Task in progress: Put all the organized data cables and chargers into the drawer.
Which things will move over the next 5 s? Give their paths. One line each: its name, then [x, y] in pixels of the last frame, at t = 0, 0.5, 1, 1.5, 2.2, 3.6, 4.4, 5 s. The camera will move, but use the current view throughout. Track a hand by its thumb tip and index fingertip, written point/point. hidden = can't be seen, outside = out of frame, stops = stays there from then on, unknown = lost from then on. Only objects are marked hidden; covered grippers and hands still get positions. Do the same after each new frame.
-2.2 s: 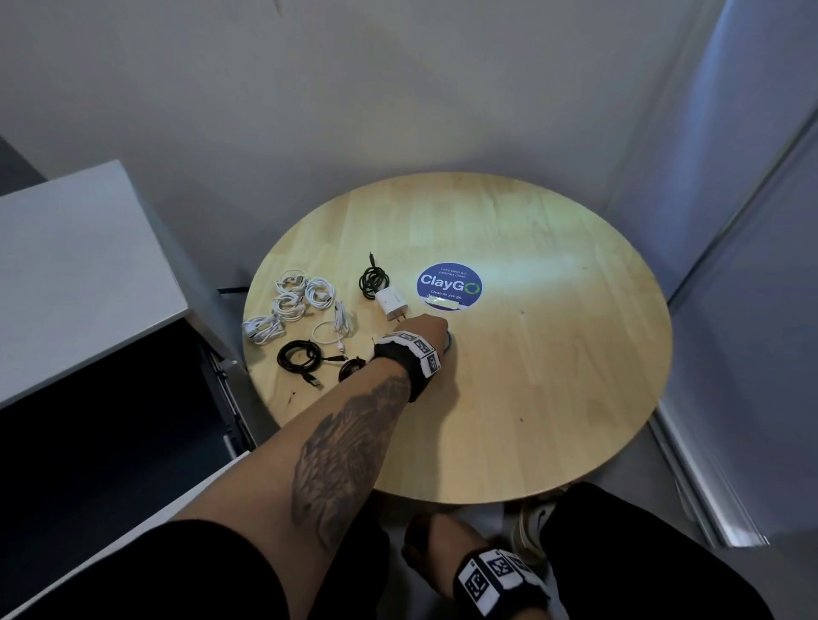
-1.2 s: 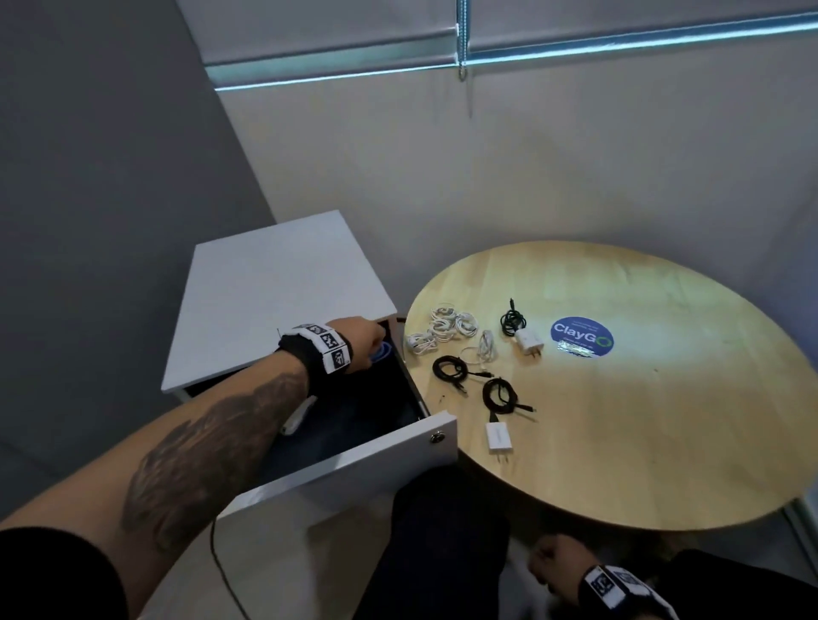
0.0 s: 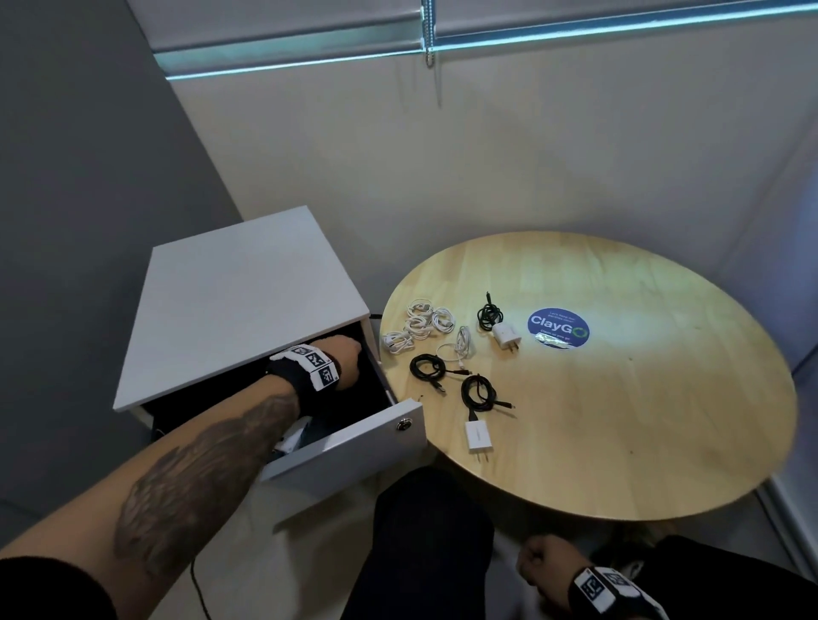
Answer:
loosely coiled thin white cable: [458, 345] [458, 345] [468, 345] [363, 329] [328, 356] [344, 360] stops
white charger with large black cable coil: [478, 409] [478, 409] [478, 409] [478, 409] [478, 409] [487, 415] [429, 335] [345, 363]
left hand: [353, 365]/[352, 358] [478, 332]/[475, 323] [478, 334]/[475, 337] [358, 319]/[367, 320] [332, 398]/[318, 398] [491, 389]/[486, 380] [409, 304]/[406, 313] [322, 345]/[322, 350]
right hand: [524, 568]/[529, 578] [521, 549]/[512, 553] [516, 547]/[520, 562] [520, 568]/[522, 585] [520, 568]/[516, 571] [524, 551]/[525, 553] [533, 573]/[540, 586] [528, 571]/[537, 585]

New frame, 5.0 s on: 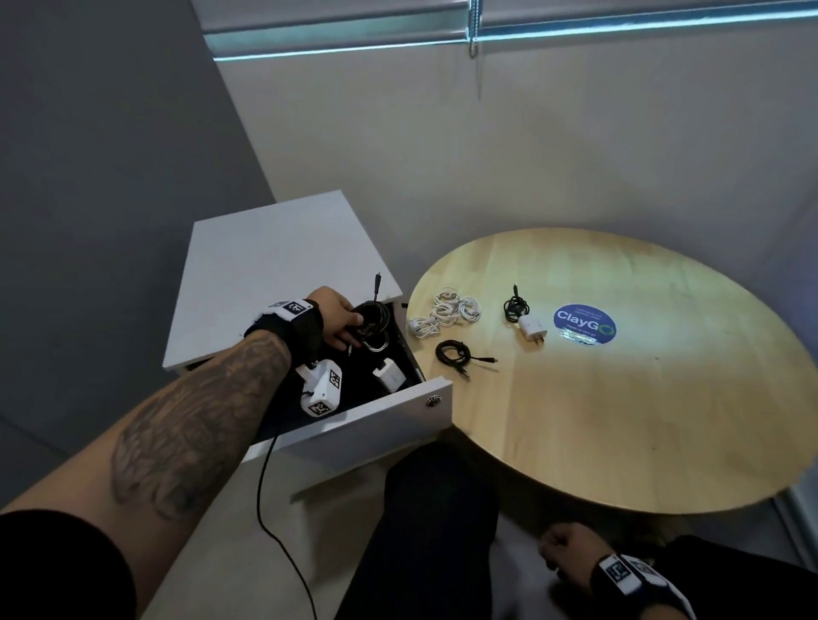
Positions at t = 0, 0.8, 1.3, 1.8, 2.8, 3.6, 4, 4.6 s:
white charger with large black cable coil: [378, 340] [393, 384] stops
black coiled cable: [454, 354] [454, 354] [458, 347] [463, 340] [351, 380] hidden hidden hidden
white bundled cable: [423, 327] [423, 327] [423, 327] [423, 327] [423, 327] [423, 327] [429, 321] [438, 310]
left hand: [357, 322]/[356, 327] [402, 312]/[399, 319] unknown
right hand: [542, 554]/[549, 567] [537, 552]/[544, 564] [522, 549]/[533, 554] [536, 552]/[522, 509] [537, 549]/[544, 561] [532, 545]/[521, 517] [516, 529]/[504, 524] [527, 550]/[501, 521]

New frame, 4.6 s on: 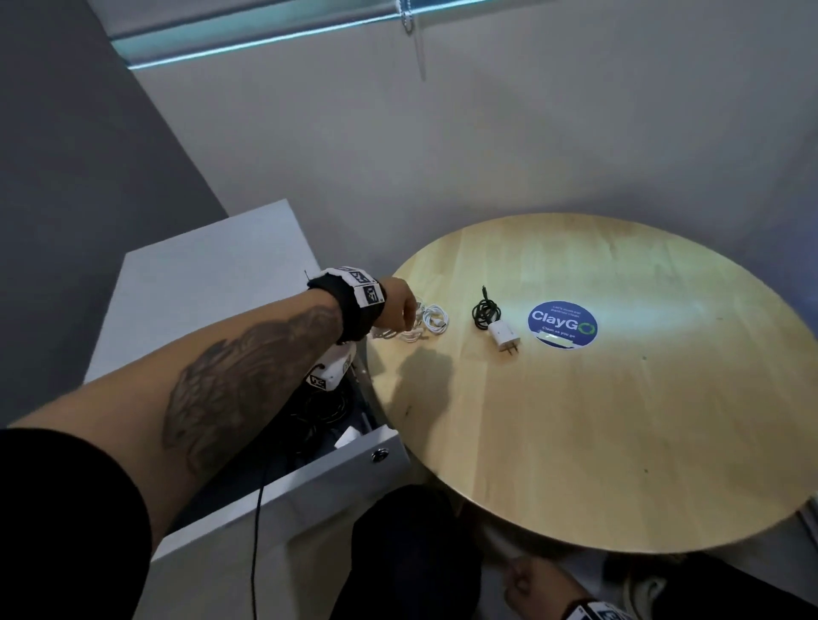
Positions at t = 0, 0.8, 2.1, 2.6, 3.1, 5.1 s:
white bundled cable: [387, 332] [252, 404] [256, 409] [256, 409] hidden hidden
white charger with small black cable bundle: [495, 323] [495, 323] hidden hidden [455, 278] hidden
left hand: [398, 323]/[403, 329] [232, 430]/[216, 439] unknown
right hand: [513, 594]/[481, 564] [515, 592]/[522, 607] unknown

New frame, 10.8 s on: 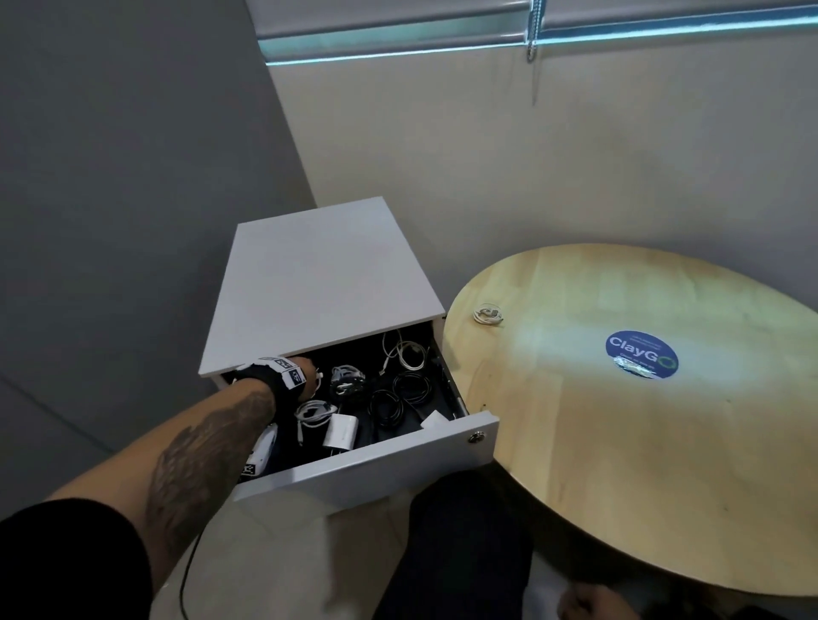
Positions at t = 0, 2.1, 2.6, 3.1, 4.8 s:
small off-white coiled cable: [487, 316] hidden [375, 365] [278, 431] hidden
white cabinet drawer: [358, 432] [358, 432] [358, 432] [358, 432] [333, 363]

